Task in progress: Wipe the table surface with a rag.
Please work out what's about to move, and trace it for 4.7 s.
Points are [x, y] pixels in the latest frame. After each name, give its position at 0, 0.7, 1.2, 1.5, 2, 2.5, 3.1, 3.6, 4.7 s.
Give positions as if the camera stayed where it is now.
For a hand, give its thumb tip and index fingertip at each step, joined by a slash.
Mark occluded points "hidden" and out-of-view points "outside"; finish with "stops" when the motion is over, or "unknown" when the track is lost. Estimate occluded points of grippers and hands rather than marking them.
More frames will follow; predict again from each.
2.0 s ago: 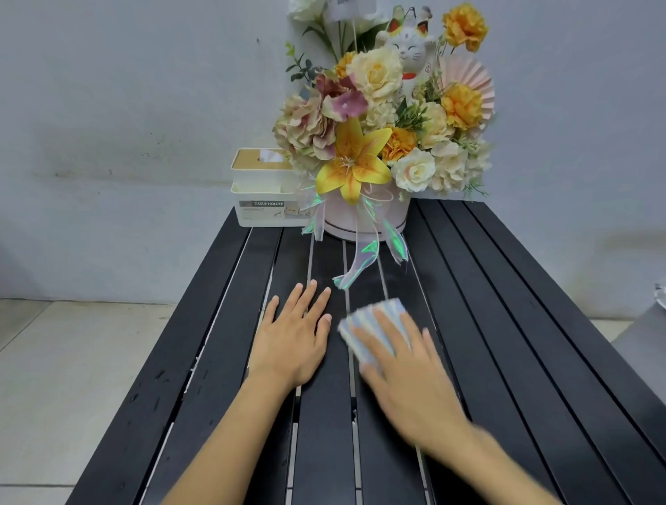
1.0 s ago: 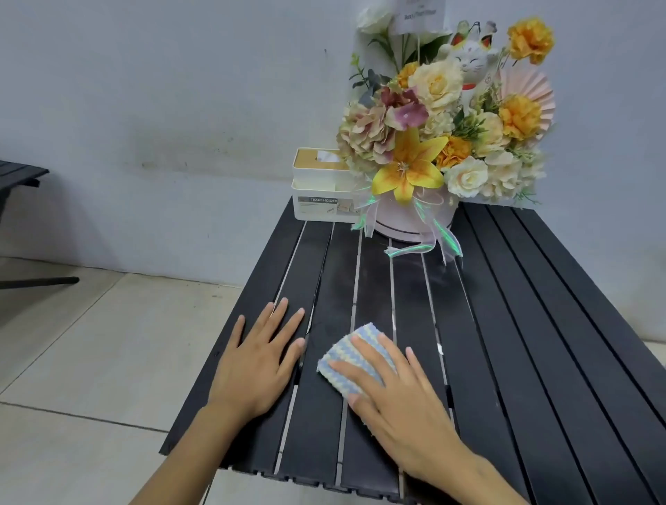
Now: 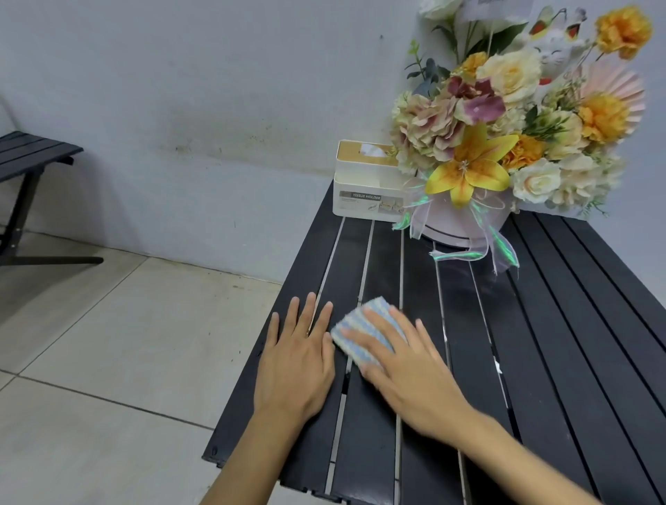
blue and white striped rag: [368, 332] [327, 371] [328, 250] [324, 286] [334, 296] [360, 410] [373, 296] [400, 307] [474, 397]
left hand: [322, 336]/[327, 288] [290, 370]/[285, 351] [287, 375]/[288, 321] [283, 381]/[284, 318] [293, 363]/[292, 313] [295, 350]/[292, 306] [306, 363]/[298, 308] [308, 361]/[304, 310] [408, 374]/[386, 314]
right hand: [370, 358]/[343, 319] [324, 410]/[297, 355] [319, 262]/[314, 241] [312, 301]/[307, 273] [328, 309]/[316, 279] [356, 452]/[331, 397] [364, 311]/[355, 281] [391, 325]/[381, 294] [472, 434]/[439, 377]

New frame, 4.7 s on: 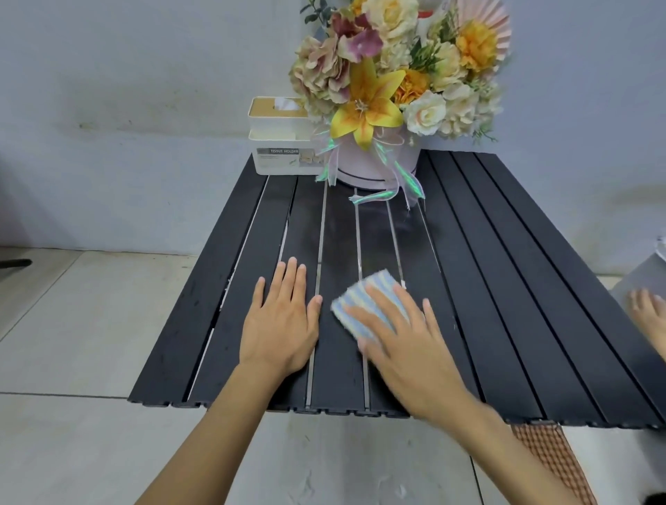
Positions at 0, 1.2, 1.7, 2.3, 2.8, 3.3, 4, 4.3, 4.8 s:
blue and white striped rag: [370, 307] [374, 236] [364, 347] [366, 241] [419, 258] [484, 361] [544, 354] [526, 253] [508, 346]
left hand: [314, 298]/[301, 255] [313, 297]/[304, 254] [306, 293]/[302, 251] [310, 294]/[306, 255] [356, 295]/[344, 261] [365, 308]/[355, 262] [425, 283]/[412, 246] [431, 280]/[408, 245] [421, 279]/[406, 244]
right hand: [368, 335]/[343, 298] [365, 248]/[360, 224] [357, 376]/[333, 349] [360, 256]/[350, 233] [416, 271]/[398, 246] [491, 401]/[452, 365] [556, 390]/[509, 353] [519, 263]/[504, 240] [510, 378]/[475, 338]

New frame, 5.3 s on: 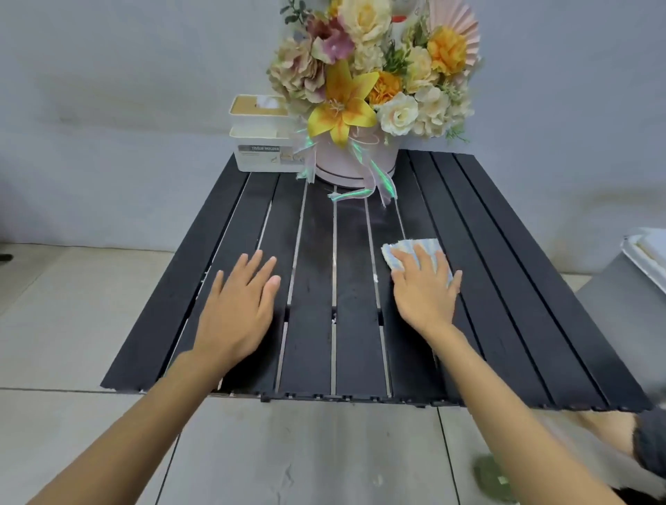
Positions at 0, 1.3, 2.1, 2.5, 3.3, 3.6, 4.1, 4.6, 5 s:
blue and white striped rag: [414, 259] [298, 219] [236, 222] [208, 332] [229, 310] [259, 229] [227, 228] [244, 181] [234, 267]
left hand: [273, 275]/[272, 250] [209, 303]/[224, 263] [161, 308]/[179, 264] [157, 307]/[167, 265] [163, 309]/[171, 267] [175, 308]/[178, 262] [189, 277]/[184, 239] [197, 265]/[193, 228] [197, 257]/[195, 228]
right hand: [402, 268]/[392, 247] [293, 226]/[284, 215] [225, 232]/[217, 220] [214, 362]/[186, 339] [238, 333]/[205, 320] [247, 245]/[239, 229] [225, 244]/[209, 226] [237, 190]/[234, 178] [224, 292]/[211, 270]

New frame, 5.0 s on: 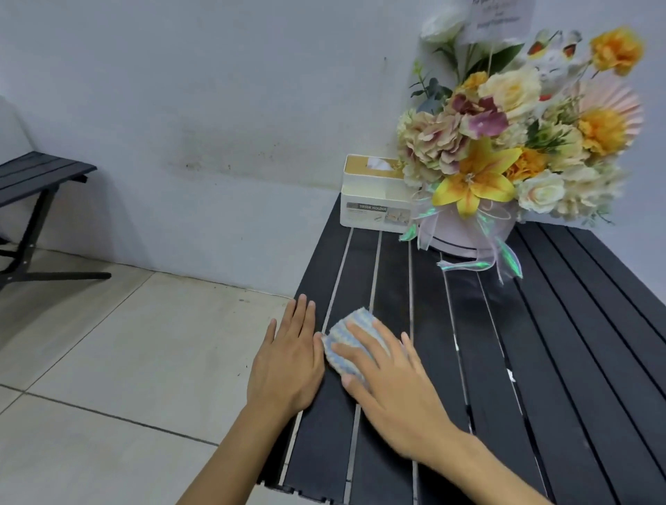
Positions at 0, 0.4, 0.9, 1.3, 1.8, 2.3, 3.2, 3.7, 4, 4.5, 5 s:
blue and white striped rag: [356, 344] [374, 286] [371, 405] [347, 307] [298, 318] [418, 470] [549, 412] [525, 380] [491, 406] [454, 306] [522, 431]
left hand: [319, 327]/[310, 290] [312, 337]/[308, 289] [315, 336]/[309, 291] [290, 434]/[272, 371] [271, 459]/[243, 374] [319, 415]/[304, 373] [440, 411]/[413, 345] [439, 410]/[413, 345] [434, 407]/[412, 343] [427, 404]/[413, 342] [429, 403]/[411, 343]
right hand: [348, 373]/[327, 341] [366, 298]/[356, 277] [356, 450]/[333, 406] [331, 320]/[325, 293] [290, 333]/[279, 312] outside/[378, 474] [570, 392]/[554, 377] [500, 382]/[481, 347] [474, 421]/[444, 383] [438, 310]/[427, 289] [515, 451]/[474, 395]

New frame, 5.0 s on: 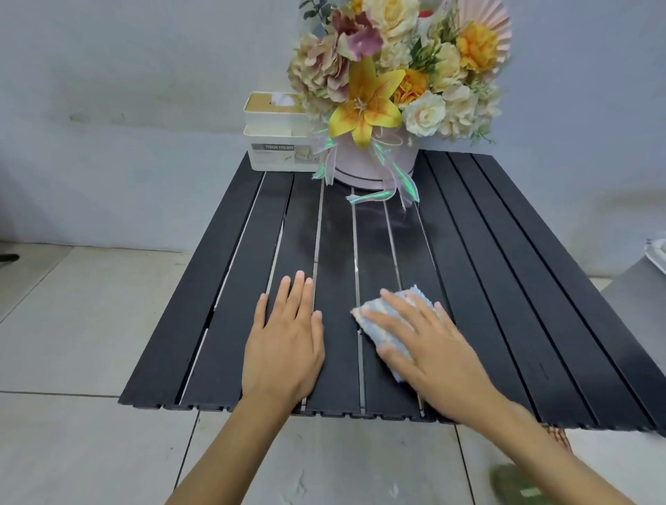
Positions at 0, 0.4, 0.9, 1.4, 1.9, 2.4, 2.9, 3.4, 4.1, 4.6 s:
blue and white striped rag: [393, 324] [358, 280] [468, 275] [548, 312] [576, 369] [492, 342] [481, 256] [442, 306] [374, 371] [321, 265]
left hand: [314, 314]/[308, 268] [316, 314]/[309, 269] [320, 308]/[313, 275] [417, 334]/[402, 284] [419, 332]/[404, 287] [412, 328]/[404, 280] [409, 325]/[400, 291] [407, 325]/[401, 279] [217, 314]/[205, 277] [207, 319]/[205, 273]
right hand: [384, 340]/[359, 303] [341, 293]/[328, 268] [449, 282]/[439, 257] [531, 313]/[516, 286] [574, 388]/[533, 348] [485, 373]/[454, 333] [463, 264]/[451, 240] [443, 325]/[409, 292] [376, 405]/[337, 376] [306, 278]/[289, 252]

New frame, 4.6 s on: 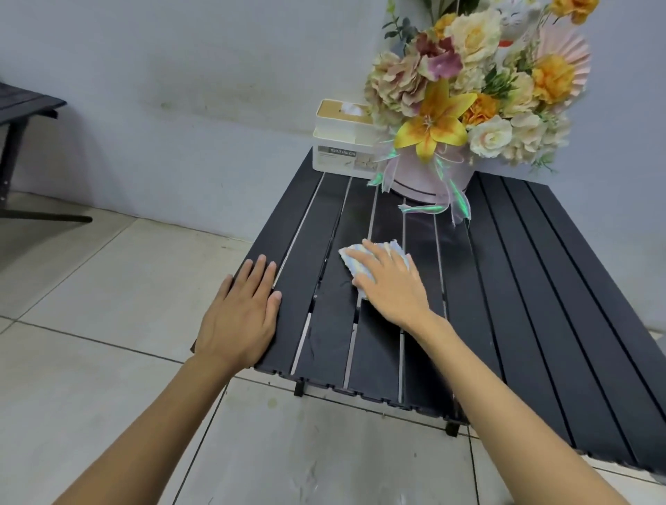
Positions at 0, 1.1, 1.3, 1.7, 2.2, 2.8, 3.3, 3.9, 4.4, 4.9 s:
blue and white striped rag: [373, 264] [324, 283] [327, 234] [324, 184] [295, 227] [318, 259] [299, 280] [273, 231] [292, 284] [303, 301]
left hand: [274, 293]/[271, 254] [267, 273]/[271, 245] [278, 259]/[278, 224] [282, 258]/[278, 254] [282, 266]/[275, 254] [270, 260]/[275, 226] [240, 305]/[247, 265] [228, 312]/[234, 271] [228, 308]/[237, 274] [227, 313]/[237, 267]
right hand: [357, 273]/[344, 248] [322, 303]/[296, 278] [322, 243]/[305, 224] [314, 190]/[310, 174] [290, 236]/[273, 218] [306, 272]/[291, 245] [281, 293]/[266, 264] [255, 236]/[246, 220] [277, 292]/[268, 261] [290, 322]/[272, 287]

